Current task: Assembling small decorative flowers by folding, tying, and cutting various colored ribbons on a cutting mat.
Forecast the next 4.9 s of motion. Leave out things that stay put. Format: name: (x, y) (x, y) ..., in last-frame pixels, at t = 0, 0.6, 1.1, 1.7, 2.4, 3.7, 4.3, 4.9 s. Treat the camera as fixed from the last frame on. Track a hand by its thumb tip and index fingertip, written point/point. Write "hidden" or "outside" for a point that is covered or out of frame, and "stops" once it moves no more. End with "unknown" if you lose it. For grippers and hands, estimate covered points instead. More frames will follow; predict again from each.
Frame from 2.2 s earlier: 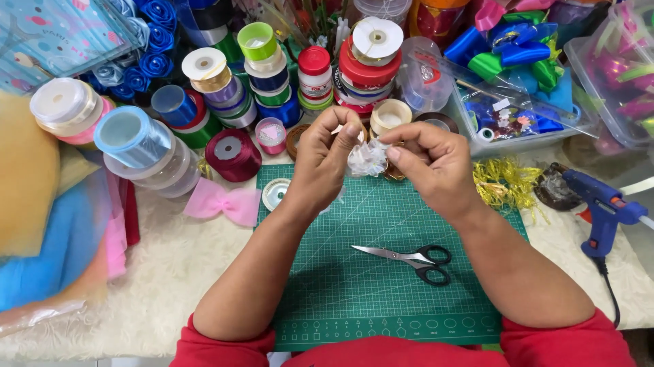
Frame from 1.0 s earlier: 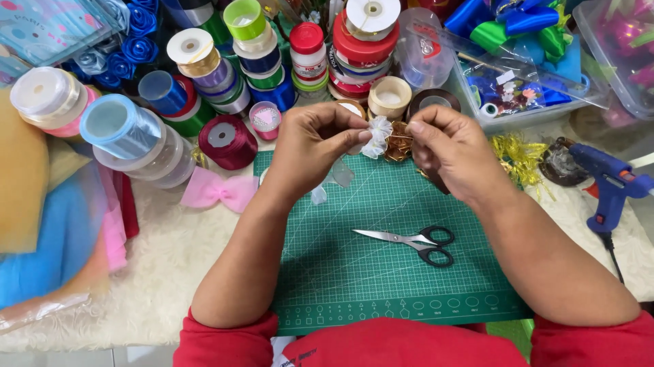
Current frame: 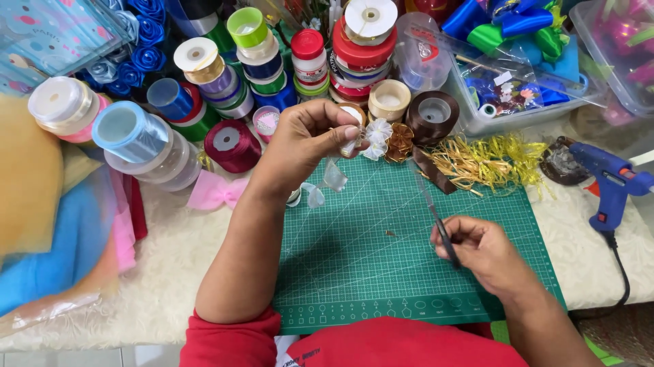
black-handled scissors: (436, 221) (403, 209) (403, 207) (401, 210) (459, 112) (481, 128) (405, 218) (406, 213)
white ribbon flower: (371, 147) (362, 147) (364, 148) (366, 149) (393, 149) (394, 153) (390, 152) (394, 166)
left hand: (356, 131)/(353, 126) (363, 136)/(358, 129) (366, 139)/(363, 134) (368, 142)/(364, 138) (414, 182)/(398, 120) (375, 160)/(387, 146) (370, 166)/(377, 147) (372, 181)/(382, 158)
right hand: (436, 251)/(439, 243) (416, 249)/(412, 255) (413, 244)/(410, 251) (409, 244)/(403, 259) (397, 160)/(419, 138) (427, 170)/(424, 158) (405, 271)/(410, 258) (402, 263)/(412, 257)

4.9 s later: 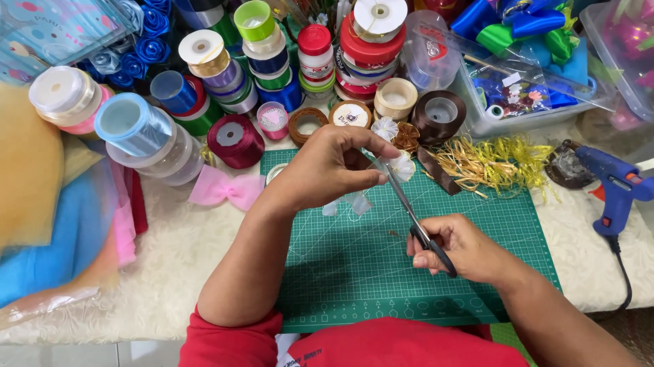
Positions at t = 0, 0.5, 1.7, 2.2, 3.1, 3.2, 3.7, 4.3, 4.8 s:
black-handled scissors: (411, 214) (415, 217) (414, 218) (418, 242) stops
white ribbon flower: (402, 166) (405, 177) (402, 175) (386, 153) (375, 123) (374, 119) (380, 139) (376, 130) (379, 133)
sheer white ribbon strip: hidden hidden hidden (367, 162) (333, 220) stops
left hand: (379, 181)/(389, 157) (380, 189)/(394, 166) (377, 190)/(389, 167) (368, 170)/(376, 147) (390, 135)/(365, 93) (379, 128)/(358, 84) (388, 156)/(371, 82) (364, 130)/(321, 48) (363, 140)/(340, 57)
right hand: (406, 264)/(415, 258) (408, 263)/(418, 262) (408, 265)/(429, 265) (445, 254)/(445, 241) (383, 119)/(381, 134) (389, 116)/(384, 132) (391, 123)/(388, 117) (394, 121)/(394, 128) (390, 126)/(393, 126)

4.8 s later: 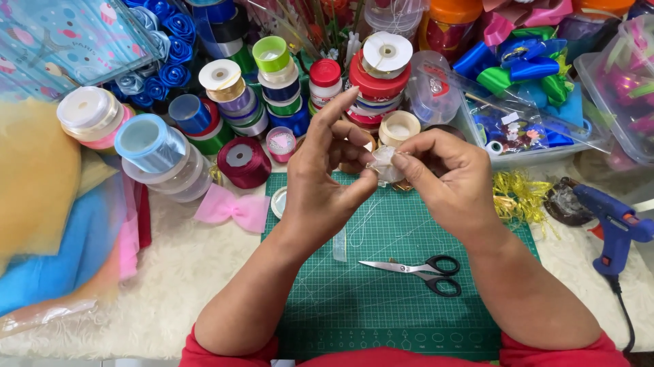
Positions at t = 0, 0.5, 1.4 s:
white ribbon flower: (386, 164) (383, 149) (388, 157)
left hand: (371, 169)/(354, 94) (386, 157)/(342, 92) (383, 154)/(336, 83)
right hand: (396, 158)/(399, 158) (401, 153)/(407, 155) (399, 163)/(393, 129)

